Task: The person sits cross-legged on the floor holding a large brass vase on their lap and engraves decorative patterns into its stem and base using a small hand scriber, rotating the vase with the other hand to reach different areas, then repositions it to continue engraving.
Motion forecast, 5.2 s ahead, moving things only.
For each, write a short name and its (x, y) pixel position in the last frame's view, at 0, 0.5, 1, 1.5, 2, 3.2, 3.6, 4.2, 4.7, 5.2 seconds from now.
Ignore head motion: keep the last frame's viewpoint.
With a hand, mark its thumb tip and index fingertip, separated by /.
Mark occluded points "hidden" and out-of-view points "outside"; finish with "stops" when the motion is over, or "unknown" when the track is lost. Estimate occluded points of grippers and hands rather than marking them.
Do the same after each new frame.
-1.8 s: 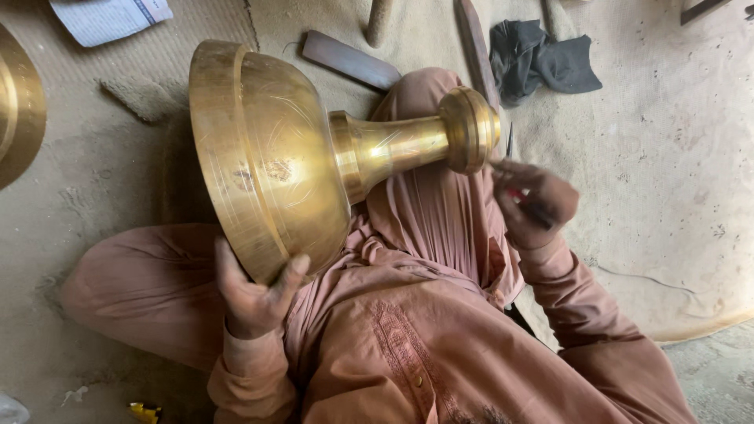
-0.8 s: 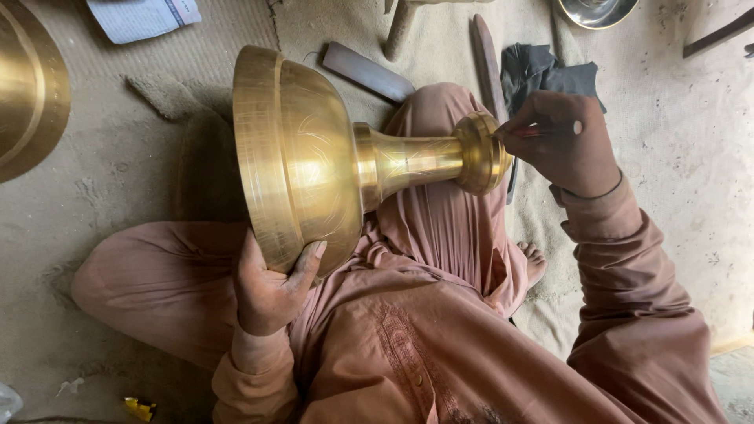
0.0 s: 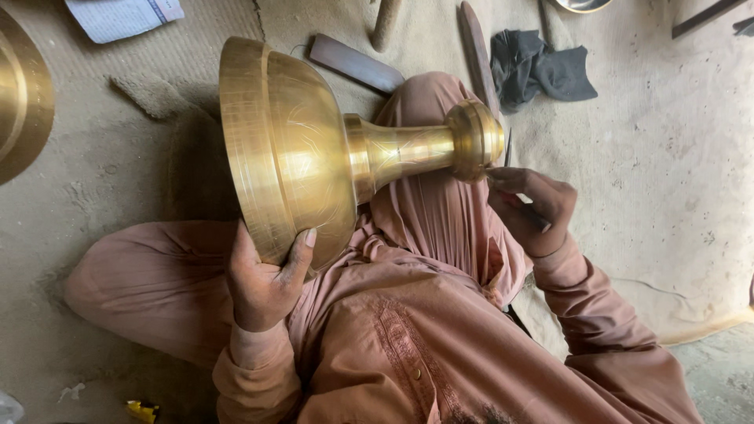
red and black hand scriber: (520, 206) (501, 224) (528, 122) (530, 158) (514, 204) (510, 90) (532, 126) (533, 155) (513, 206) (493, 221)
left hand: (309, 232)/(286, 196) (306, 232)/(281, 196) (310, 235)/(286, 201) (307, 233)/(286, 205) (308, 232)/(284, 196) (312, 242)/(293, 217) (317, 236)/(299, 214) (313, 233)/(295, 205) stops
right hand: (493, 188)/(498, 185) (477, 202)/(481, 205) (489, 125)/(494, 120) (490, 154)/(496, 150) (488, 189)/(492, 183) (479, 85)/(489, 84) (494, 133)/(500, 125) (497, 154)/(503, 151) (490, 189)/(497, 189) (477, 207)/(480, 210)

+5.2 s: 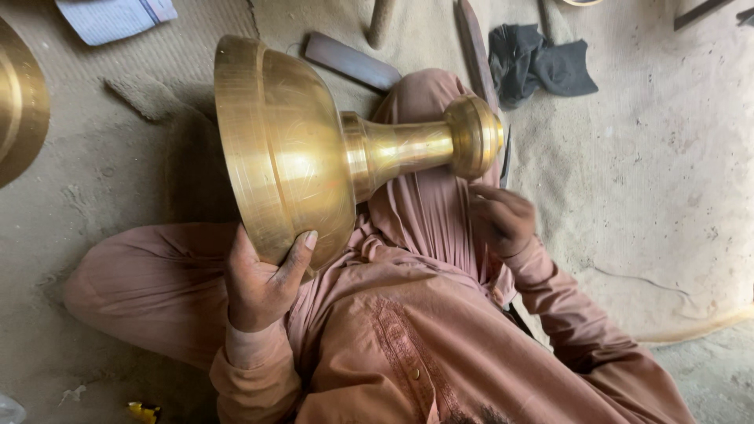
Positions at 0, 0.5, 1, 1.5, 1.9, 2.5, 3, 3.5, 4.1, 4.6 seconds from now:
red and black hand scriber: (491, 220) (528, 159) (530, 132) (529, 179) (518, 201) (536, 210) (501, 87) (532, 135) (533, 181) (507, 216)
left hand: (307, 236)/(287, 205) (305, 237)/(286, 210) (305, 237)/(287, 211) (306, 234)/(288, 208) (306, 233)/(287, 203) (314, 255)/(305, 225) (302, 255)/(295, 244) (310, 246)/(304, 229) (309, 242)/(299, 221) (309, 242)/(298, 220)
right hand: (475, 206)/(478, 209) (499, 149)/(497, 135) (491, 137)/(497, 132) (494, 169)/(500, 164) (490, 189)/(495, 183) (515, 175)/(519, 187) (471, 82)/(482, 83) (492, 136)/(496, 128) (498, 168)/(502, 162) (482, 197)/(492, 199)

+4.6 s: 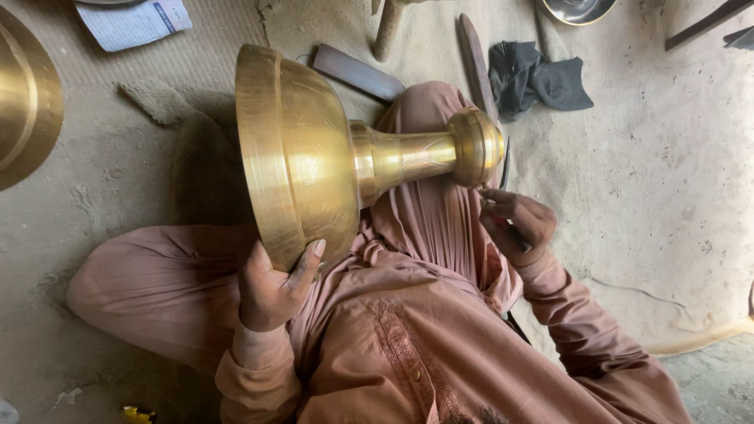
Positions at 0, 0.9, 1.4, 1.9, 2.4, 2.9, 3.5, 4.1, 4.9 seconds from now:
red and black hand scriber: (505, 225) (530, 168) (520, 207) (507, 221) (529, 166) (520, 127) (523, 121) (521, 142) (524, 164)
left hand: (315, 246)/(306, 224) (316, 249)/(305, 232) (317, 247)/(306, 227) (314, 245)/(304, 223) (327, 245)/(314, 224) (337, 238)/(324, 220) (334, 242)/(325, 224) (333, 240)/(318, 221) (331, 239)/(317, 223)
right hand: (481, 206)/(491, 208) (493, 166)/(499, 161) (493, 192)/(496, 185) (483, 206)/(492, 204) (499, 152)/(511, 147) (491, 127)/(503, 125) (493, 130)/(503, 126) (489, 143)/(500, 138) (494, 159)/(502, 153)

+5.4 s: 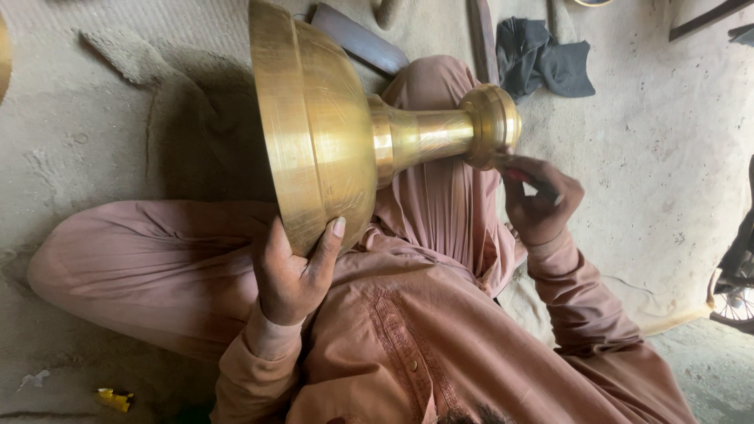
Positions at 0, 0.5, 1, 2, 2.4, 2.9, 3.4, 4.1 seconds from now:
red and black hand scriber: (527, 179) (553, 119) (540, 87) (535, 96) (535, 121) (533, 146) (550, 152) (539, 81)
left hand: (336, 227)/(322, 206) (340, 255)/(336, 236) (339, 236)/(329, 218) (339, 234)/(325, 223) (341, 234)/(327, 224) (340, 233)/(329, 219) (347, 248)/(339, 225) (337, 236)/(317, 213)
right hand: (504, 161)/(511, 159) (518, 112)/(532, 111) (500, 92)/(515, 86) (502, 98)/(512, 94) (502, 115)/(514, 111) (501, 137)/(510, 135) (516, 128)/(525, 128) (502, 91)/(514, 83)

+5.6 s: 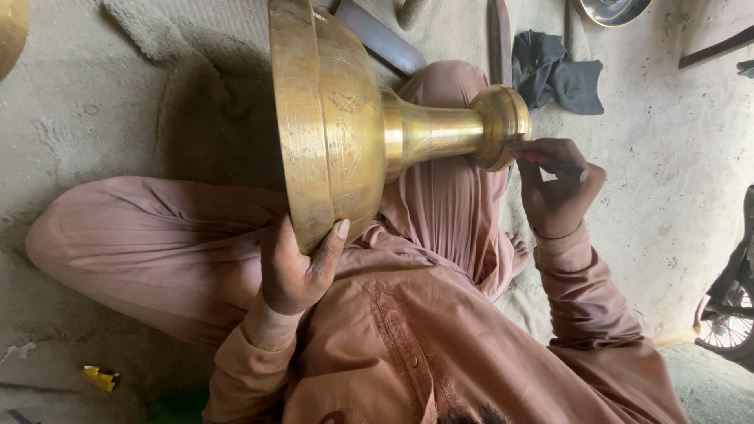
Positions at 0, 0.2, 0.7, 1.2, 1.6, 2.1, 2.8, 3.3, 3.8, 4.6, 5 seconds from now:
red and black hand scriber: (548, 161) (542, 171) (569, 164) (555, 86) (554, 93) (557, 114) (539, 185) (568, 139) (560, 89) (555, 116) (547, 156)
left hand: (342, 226)/(331, 206) (342, 226)/(331, 204) (351, 245)/(351, 225) (339, 238)/(328, 224) (349, 232)/(338, 214) (347, 230)/(336, 218) (347, 230)/(337, 215) (348, 234)/(346, 217) (349, 231)/(346, 213) (350, 230)/(338, 224) (350, 227)/(341, 218)
right hand: (515, 147)/(526, 148) (514, 155)/(526, 157) (542, 142)/(551, 142) (515, 87)/(533, 81) (520, 103)/(529, 95) (519, 119)/(533, 116) (510, 167)/(522, 166) (537, 123)/(547, 123) (518, 91)/(534, 86) (518, 118)/(532, 114) (514, 146)/(534, 143)

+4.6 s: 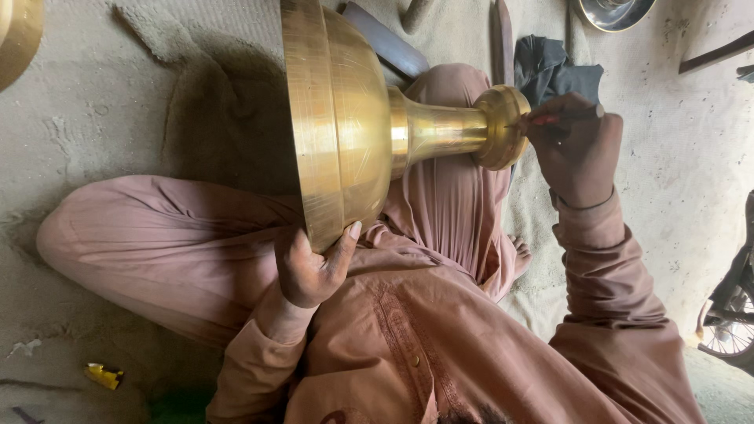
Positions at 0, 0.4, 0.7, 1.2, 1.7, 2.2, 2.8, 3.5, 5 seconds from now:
large brass vase: (378, 131) (378, 130) (377, 130) (380, 129) (373, 129) (401, 115) (405, 120) (406, 121) (401, 125)
red and black hand scriber: (556, 118) (548, 157) (546, 161) (532, 186) (558, 111) (550, 61) (564, 95) (563, 133) (568, 173)
left hand: (355, 228)/(343, 222) (355, 225)/(346, 216) (354, 226)/(349, 213) (357, 224)/(352, 214) (357, 231)/(352, 216) (366, 200)/(360, 177) (380, 208)/(374, 180) (380, 202)/(377, 180) (370, 213)/(368, 184)
right hand: (519, 119)/(533, 115) (516, 147)/(535, 144) (518, 149)/(528, 145) (510, 163)/(520, 162) (528, 101)/(540, 102) (518, 62)/(530, 59) (530, 101)/(544, 96) (528, 125)/(542, 127) (540, 155)/(551, 154)

